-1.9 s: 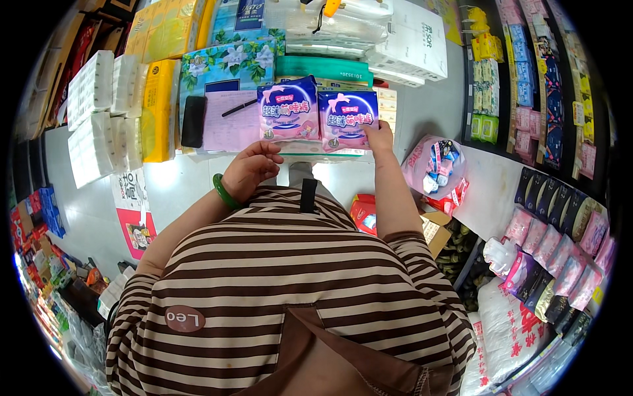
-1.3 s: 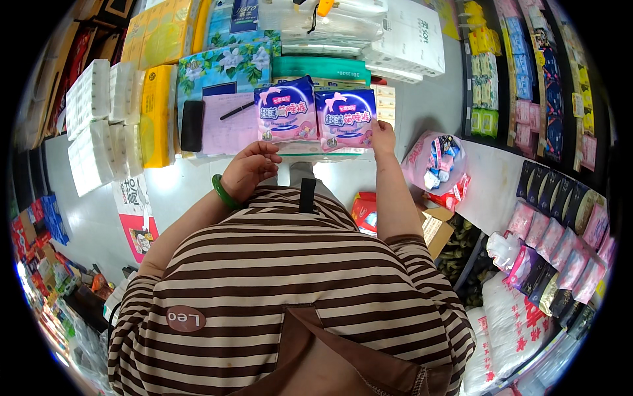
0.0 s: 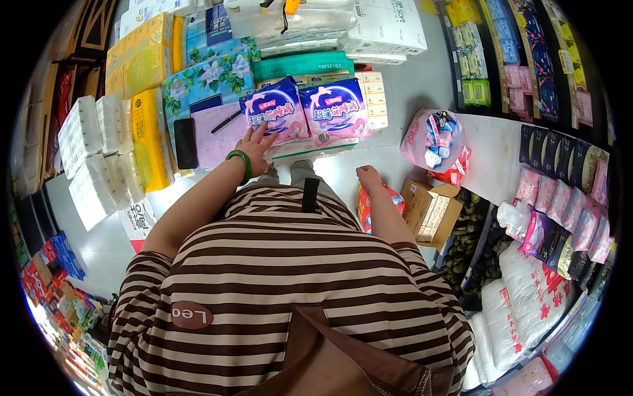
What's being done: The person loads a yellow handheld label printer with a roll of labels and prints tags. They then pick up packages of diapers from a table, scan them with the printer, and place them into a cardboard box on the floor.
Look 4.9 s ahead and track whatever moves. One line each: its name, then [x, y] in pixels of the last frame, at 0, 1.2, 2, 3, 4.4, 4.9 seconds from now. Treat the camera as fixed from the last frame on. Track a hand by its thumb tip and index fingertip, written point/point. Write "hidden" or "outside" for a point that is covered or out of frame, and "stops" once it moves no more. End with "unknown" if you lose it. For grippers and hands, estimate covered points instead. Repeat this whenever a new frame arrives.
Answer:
pink and purple diaper packs: hidden hidden [282, 262] [304, 269] [338, 133] [322, 112]
left hand: [261, 161]/[276, 132] [235, 199]/[242, 189] [237, 220]/[252, 200] [237, 217]/[248, 196] [254, 156]/[253, 150] [209, 162]/[203, 161]
right hand: [357, 169]/[360, 169] [292, 254]/[291, 253] [280, 257]/[280, 256] [296, 279]/[295, 280] [358, 132]/[368, 112] [375, 107]/[385, 101]

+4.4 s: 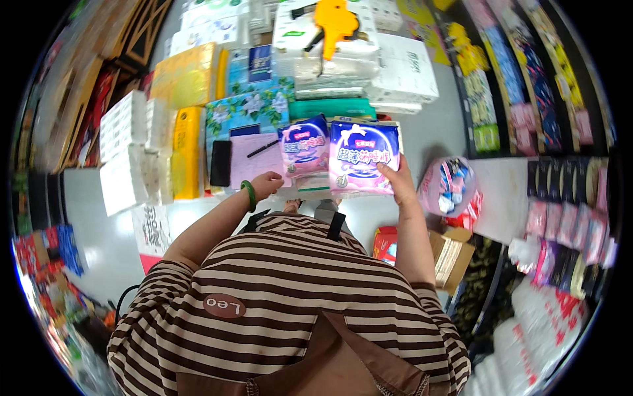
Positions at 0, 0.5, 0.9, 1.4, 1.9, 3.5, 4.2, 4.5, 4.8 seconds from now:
pink and purple diaper packs: [364, 156] [357, 144] stops
yellow handheld label printer: [334, 22] [334, 22] [334, 22] [335, 19] [319, 63] [299, 110] [301, 116] stops
left hand: [284, 183]/[283, 179] [239, 187]/[233, 185] [262, 173]/[260, 172] [236, 216]/[236, 214] [254, 114]/[259, 103] [267, 86]/[262, 68] [263, 93]/[264, 80] [262, 94]/[265, 81] [254, 96]/[260, 82]
right hand: [379, 165]/[388, 150] [394, 146]/[402, 142] [399, 124]/[402, 121] [328, 46]/[329, 55] [336, 141]/[330, 136] [339, 201]/[329, 186] [338, 207]/[328, 191] stops

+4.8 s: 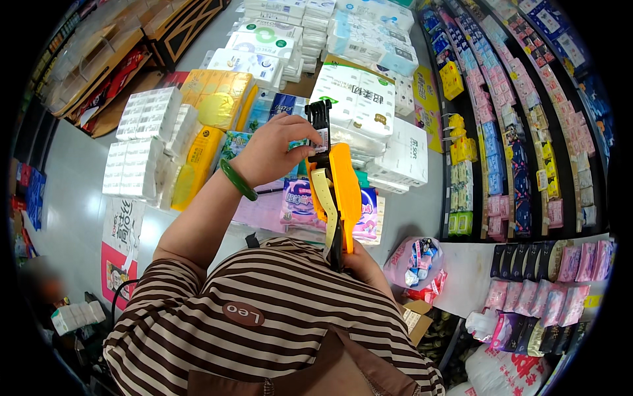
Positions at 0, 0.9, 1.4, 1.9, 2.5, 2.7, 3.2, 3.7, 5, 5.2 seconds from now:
yellow handheld label printer: [332, 180] [331, 183] [329, 185] [327, 186] [325, 187] [331, 189] [316, 186] [326, 209] stops
left hand: [306, 152]/[316, 143] [303, 155]/[310, 148] [301, 154]/[308, 150] [300, 157]/[305, 153] [299, 156]/[300, 151] [294, 139]/[295, 133] [328, 118]/[345, 148] [346, 146]/[356, 174] [347, 152]/[359, 162] [346, 152]/[358, 161]
right hand: [334, 260]/[327, 245] [333, 261]/[327, 246] [329, 263]/[326, 249] [330, 264]/[324, 249] [334, 264]/[326, 247] [346, 263]/[333, 242] [302, 259]/[295, 247] [353, 200]/[355, 191] [358, 186]/[342, 185] [357, 183]/[342, 182]

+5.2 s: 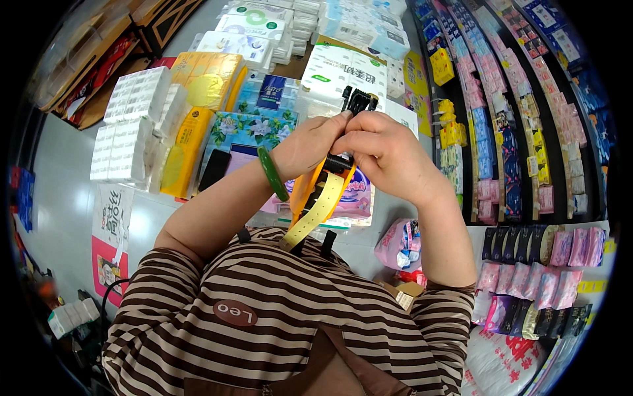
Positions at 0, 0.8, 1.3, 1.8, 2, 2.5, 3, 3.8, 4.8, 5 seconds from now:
yellow handheld label printer: [328, 176] [327, 174] [324, 175] [321, 174] [320, 173] [322, 172] [323, 173] [322, 173] [307, 155] [314, 130]
small white label: hidden hidden hidden hidden hidden hidden hidden [338, 137] [396, 170] [405, 194]
left hand: [345, 121]/[356, 133] [346, 111]/[356, 139] [343, 114]/[354, 140] [348, 127]/[351, 122] [345, 128]/[351, 118] [341, 113]/[352, 132] [341, 114]/[350, 136] [342, 116]/[350, 128] [307, 98]/[322, 118] [292, 77]/[310, 87]
right hand: [358, 151]/[343, 150] [360, 154]/[350, 148] [361, 153]/[353, 150] [351, 155]/[340, 151] [351, 151]/[338, 149] [351, 147]/[342, 146] [349, 146]/[344, 145] [349, 143]/[352, 140] [395, 170]/[393, 174] [403, 197]/[401, 200]

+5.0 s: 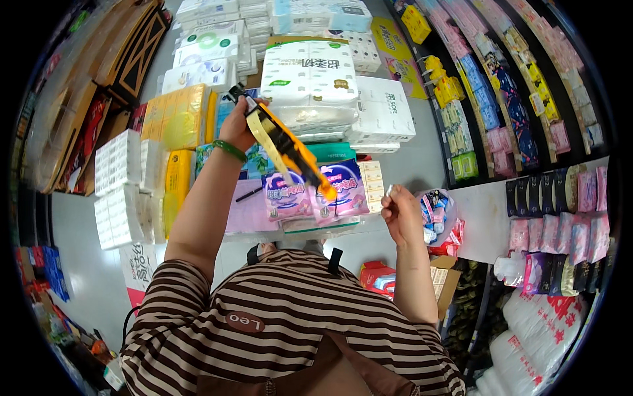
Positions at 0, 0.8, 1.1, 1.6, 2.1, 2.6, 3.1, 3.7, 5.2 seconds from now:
yellow handheld label printer: [280, 144] [309, 69] [298, 68] [312, 67] stops
small white label: [389, 190] [408, 229] [409, 202] [387, 190] [364, 203] [350, 213] [354, 213] [360, 213] [360, 215]
left hand: [242, 97]/[263, 100] [272, 67]/[278, 69] [267, 70]/[267, 78] [379, 196]/[380, 195] [357, 207]/[359, 209] [343, 211]/[342, 215] [347, 211]/[347, 214] [350, 215]/[351, 211] [351, 219]/[350, 214]
right hand: [393, 188]/[391, 192] [410, 229]/[409, 231] [412, 205]/[411, 207] [393, 191]/[391, 192] [370, 206]/[367, 207] [360, 221]/[364, 214] [362, 225]/[362, 220] [362, 222]/[367, 217] [360, 222]/[363, 221]

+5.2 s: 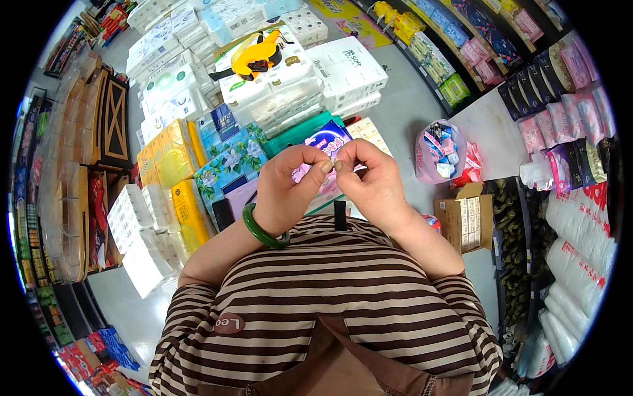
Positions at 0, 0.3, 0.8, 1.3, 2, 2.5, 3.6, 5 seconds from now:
small white label: [333, 160] [329, 159] [332, 161] [328, 159] [326, 158] [321, 155] [328, 164] hidden
left hand: [326, 168]/[323, 164] [322, 164]/[320, 161] [325, 165]/[322, 164] [323, 158]/[324, 159] [315, 159]/[321, 155] [317, 157]/[317, 155] [322, 162]/[326, 162] [310, 181]/[316, 190]
right hand: [337, 168]/[340, 165] [336, 166]/[336, 161] [338, 165]/[343, 162] [333, 165]/[334, 162] [333, 166]/[336, 163] [338, 161]/[339, 155] [336, 161]/[334, 160] [371, 156]/[370, 156]

